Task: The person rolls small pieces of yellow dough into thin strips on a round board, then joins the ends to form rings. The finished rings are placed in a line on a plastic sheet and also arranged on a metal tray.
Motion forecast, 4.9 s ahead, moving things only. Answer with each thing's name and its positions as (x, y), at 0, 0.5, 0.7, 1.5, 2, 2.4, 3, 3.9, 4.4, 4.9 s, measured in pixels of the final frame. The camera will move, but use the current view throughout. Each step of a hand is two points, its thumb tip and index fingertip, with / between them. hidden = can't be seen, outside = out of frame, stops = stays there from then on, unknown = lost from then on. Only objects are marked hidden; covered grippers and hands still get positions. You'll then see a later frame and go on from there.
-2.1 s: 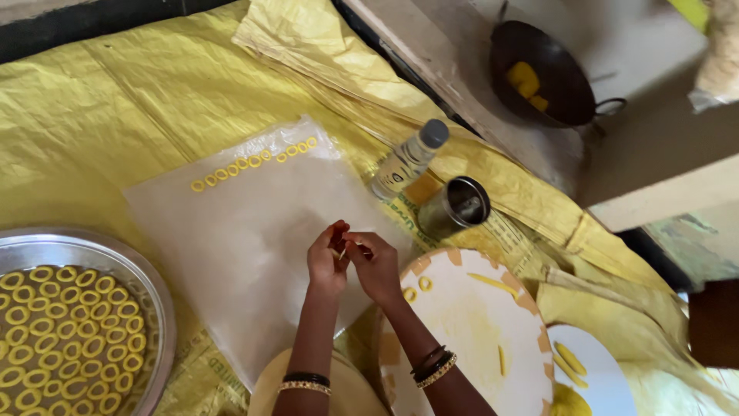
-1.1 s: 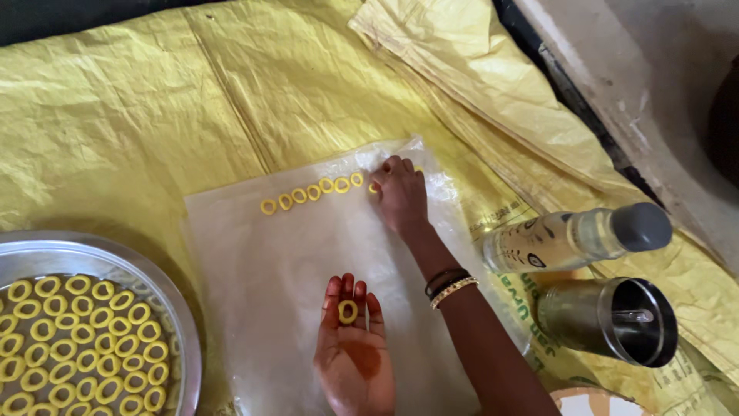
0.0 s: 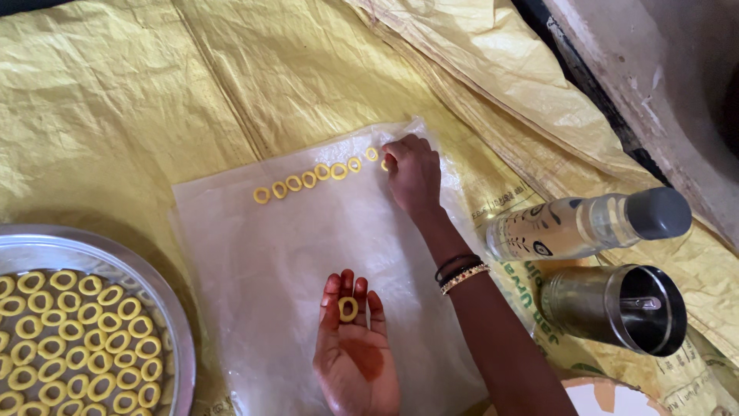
yellow dough ring: (385, 165) (386, 165) (386, 165) (388, 166) (385, 154) stops
yellow dough ring: (402, 160) (402, 160) (402, 160) (402, 160) (402, 160) (402, 160) (402, 160) (402, 160) (401, 146) (401, 142)
right hand: (389, 157)/(386, 151) (375, 156)/(375, 153) (373, 161)/(374, 159) (392, 163)/(389, 159) (396, 152)/(392, 142) (410, 162)/(411, 153) (403, 154)/(401, 148) (411, 146)/(412, 140) (404, 146)/(406, 143) (421, 153)/(422, 150)

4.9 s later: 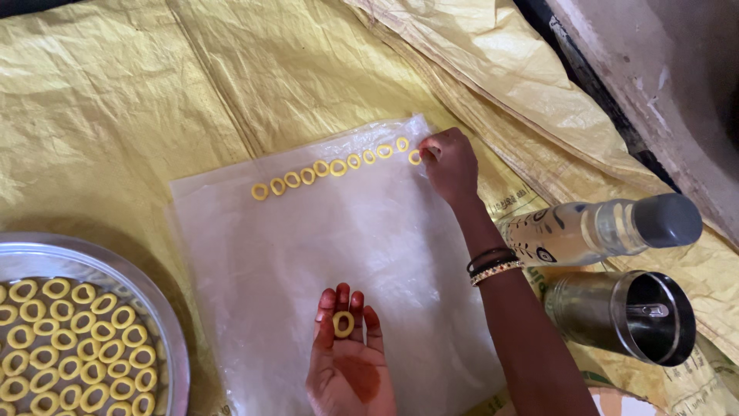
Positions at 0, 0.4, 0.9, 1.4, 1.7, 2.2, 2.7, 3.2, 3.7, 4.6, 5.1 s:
yellow dough ring: (343, 324) (343, 325) (344, 325) (348, 317) (342, 320) (350, 320) (417, 182) (432, 138) stops
yellow dough ring: (416, 157) (418, 153) (417, 137) stops
yellow dough ring: hidden hidden hidden hidden hidden hidden hidden hidden hidden (451, 352) (451, 319)
left hand: (322, 319)/(329, 295) (319, 320)/(327, 296) (320, 321)/(329, 294) (324, 316)/(330, 282) (320, 317)/(326, 283) (321, 317)/(329, 280) (324, 318)/(330, 281) (321, 322)/(324, 285) (320, 319)/(325, 283) (406, 278)/(404, 261) (452, 329)/(455, 304)
right hand: (422, 154)/(423, 151) (420, 151)/(422, 145) (437, 142)/(435, 131) (382, 189)/(377, 179) (356, 238)/(353, 230) (355, 312)/(349, 300) (424, 179)/(423, 174) (438, 137)/(440, 132) (444, 146)/(443, 133) outside outside

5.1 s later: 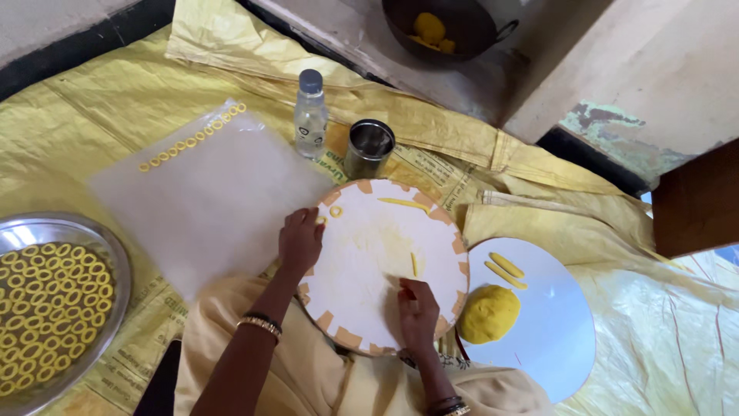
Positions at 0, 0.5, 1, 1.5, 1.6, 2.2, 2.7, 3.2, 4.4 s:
yellow dough ring: (320, 220) (324, 222) (221, 211) (145, 187) (147, 186) (144, 180) (132, 173) stops
yellow dough ring: (336, 211) (336, 211) (336, 211) (336, 211) (336, 211) (336, 211) (336, 211) (336, 211) (204, 196)
left hand: (323, 225)/(318, 209) (328, 222)/(322, 218) (230, 209)/(221, 209) (157, 190)/(152, 191) (159, 189)/(153, 191) (163, 187)/(158, 182) (182, 196)/(155, 176) (331, 230)/(326, 212) (226, 200)/(219, 200)
right hand: (402, 291)/(403, 281) (384, 281)/(382, 269) (322, 235)/(319, 217) (354, 258)/(351, 241) (352, 266)/(349, 249) (359, 276)/(355, 265) (369, 259)/(366, 245) (400, 233)/(401, 219) (400, 232)/(399, 223)

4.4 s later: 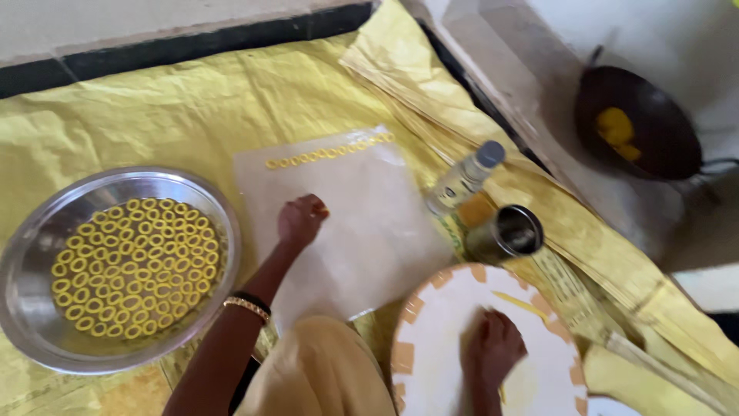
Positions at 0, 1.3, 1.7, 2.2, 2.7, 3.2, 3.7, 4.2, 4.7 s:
yellow dough ring: (323, 214) (260, 171) stops
left hand: (328, 211)/(322, 208) (289, 203)/(275, 176) (365, 256)/(364, 238) (445, 351)/(465, 340) (449, 344)/(451, 341) (445, 332)/(448, 334) (448, 344)/(458, 329) (499, 341)/(508, 295) (452, 415)/(462, 356)
right hand: (486, 323)/(489, 313) (494, 333)/(499, 325) (491, 322)/(494, 310) (525, 386)/(526, 373) (515, 377)/(512, 365) (508, 377)/(504, 366) (507, 381)/(502, 371) (505, 390)/(500, 376) (505, 392)/(501, 379)

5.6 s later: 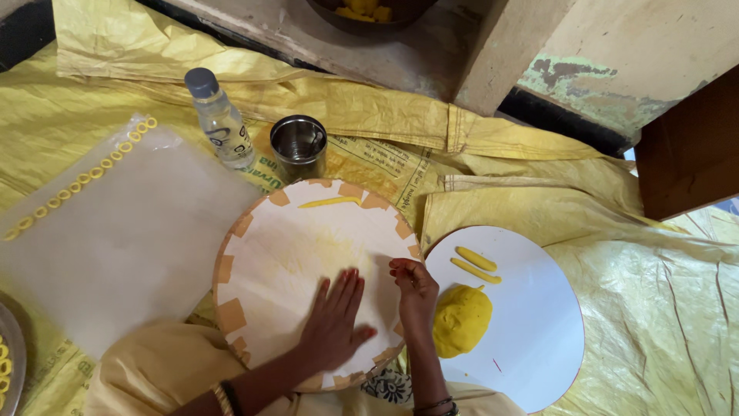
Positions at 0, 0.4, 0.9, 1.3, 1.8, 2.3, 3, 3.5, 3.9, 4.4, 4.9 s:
small yellow dough piece: hidden hidden hidden hidden hidden (328, 242) (344, 250) (351, 268) (346, 265) (348, 268) (350, 271)
left hand: (375, 326)/(358, 277) (369, 219)/(344, 181) (378, 287)/(361, 242) (363, 218)/(340, 179) (373, 282)/(359, 238) (318, 237)/(313, 223) (330, 259)/(332, 257) (339, 277)/(345, 275) (337, 266)/(344, 264) (342, 272)/(347, 264) (346, 279)/(346, 269)
right hand: (400, 272)/(393, 264) (407, 274)/(400, 263) (401, 273)/(395, 265) (404, 271)/(397, 265) (401, 272)/(394, 263) (404, 264)/(398, 257) (364, 266)/(365, 246) (360, 272)/(356, 261) (352, 278)/(351, 272) (356, 278)/(355, 272) (358, 281)/(357, 276)

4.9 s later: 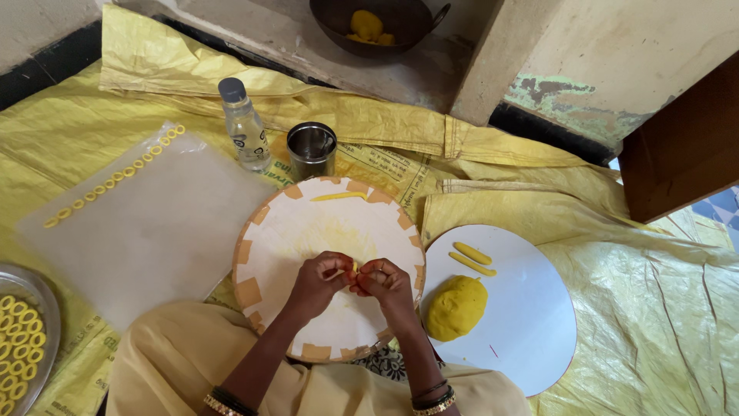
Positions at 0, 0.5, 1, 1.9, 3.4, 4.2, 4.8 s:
small yellow dough piece: (354, 267) (343, 257) (347, 257) (348, 260) (351, 256) (370, 258) (371, 259)
left hand: (350, 276)/(350, 267) (341, 266)/(344, 260) (337, 262)/(343, 261) (347, 265)/(348, 263) (341, 250)/(346, 251) (356, 265)/(356, 255) (364, 262)/(364, 255)
right hand: (362, 276)/(361, 272) (373, 271)/(367, 269) (374, 270)/(368, 268) (375, 272)/(369, 269) (375, 271)/(367, 270) (374, 274)/(364, 259) (376, 266)/(366, 267)

